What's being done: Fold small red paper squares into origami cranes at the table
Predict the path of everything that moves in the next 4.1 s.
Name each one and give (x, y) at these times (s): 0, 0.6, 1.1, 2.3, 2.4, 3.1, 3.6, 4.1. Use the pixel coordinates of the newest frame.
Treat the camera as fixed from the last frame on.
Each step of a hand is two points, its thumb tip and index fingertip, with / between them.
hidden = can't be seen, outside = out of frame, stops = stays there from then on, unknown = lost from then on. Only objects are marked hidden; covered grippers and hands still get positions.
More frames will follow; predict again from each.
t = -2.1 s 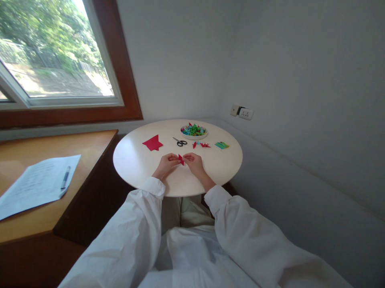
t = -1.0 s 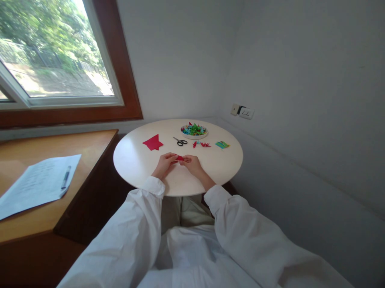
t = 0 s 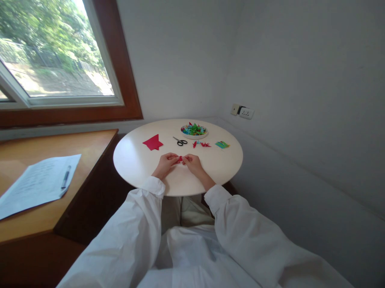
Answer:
right hand: (182, 157)/(182, 161) (183, 155)/(184, 160) (190, 152)/(188, 157) (183, 158)/(183, 161) (182, 158)/(182, 160) (180, 163)/(181, 164) stops

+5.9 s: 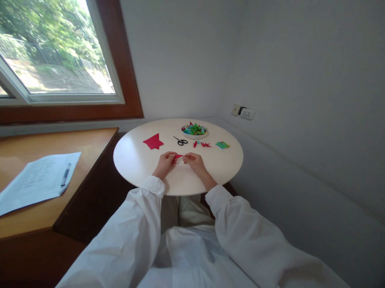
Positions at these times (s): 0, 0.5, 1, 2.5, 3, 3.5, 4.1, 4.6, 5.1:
small folded red origami paper: (178, 157) (180, 159) (181, 158) (183, 156) (184, 154) (183, 148) (182, 112) (179, 96) (178, 96)
left hand: (177, 154)/(177, 155) (181, 156)/(181, 157) (183, 159)/(182, 157) (184, 158)/(182, 158) (185, 156)/(183, 157) (184, 149)/(181, 149) (182, 114)/(181, 115) (178, 96)/(178, 97) (178, 100)/(178, 98)
right hand: (182, 157)/(182, 158) (181, 159)/(181, 158) (183, 158)/(182, 157) (183, 156)/(184, 157) (184, 155)/(184, 156) (183, 148)/(184, 149) (183, 113)/(183, 114) (181, 99)/(180, 98) (180, 100)/(179, 98)

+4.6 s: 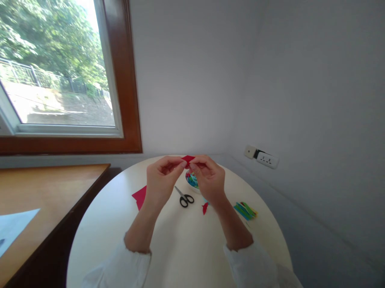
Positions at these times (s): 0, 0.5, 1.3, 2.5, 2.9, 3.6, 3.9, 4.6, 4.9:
right hand: (191, 164)/(189, 165) (189, 160)/(188, 159) (190, 159)/(190, 158) (189, 156)/(198, 154) (190, 157)/(188, 159) (187, 161)/(187, 167) (190, 162)/(189, 160) (187, 165)/(188, 162) (187, 165)/(188, 163)

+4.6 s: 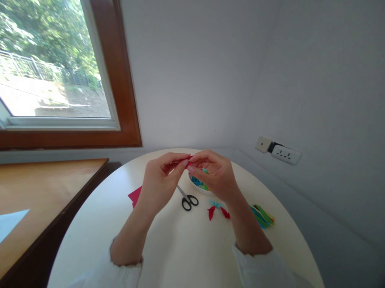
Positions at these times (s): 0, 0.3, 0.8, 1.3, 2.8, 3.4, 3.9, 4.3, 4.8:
left hand: (189, 162)/(193, 158) (189, 163)/(197, 162) (190, 161)/(187, 159) (193, 164)/(191, 159) (193, 160)/(194, 165) (191, 161)/(188, 178) (197, 163)/(197, 170) (194, 160)/(194, 166) (192, 160)/(194, 165)
right hand: (188, 167)/(189, 163) (188, 168)/(189, 165) (189, 165)/(188, 167) (193, 161)/(189, 165) (196, 158)/(196, 170) (192, 155)/(199, 173) (199, 153)/(201, 173) (194, 157)/(189, 157) (192, 157)/(189, 158)

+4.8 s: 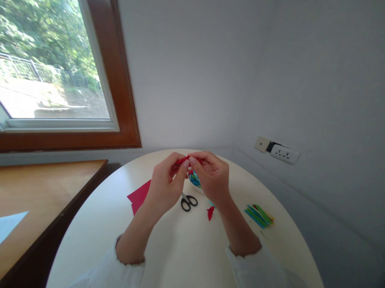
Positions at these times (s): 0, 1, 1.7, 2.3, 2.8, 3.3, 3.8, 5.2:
left hand: (190, 161)/(192, 166) (194, 157)/(187, 174) (190, 156)/(190, 164) (188, 157)/(187, 155) (188, 157)/(187, 157) (190, 160)/(188, 159) (188, 158)/(186, 159) (192, 163)/(183, 155)
right hand: (190, 158)/(188, 159) (189, 156)/(195, 177) (190, 157)/(189, 160) (188, 159)/(186, 157) (189, 159)/(188, 159) (190, 158)/(188, 161) (188, 158)/(189, 158) (188, 158)/(196, 172)

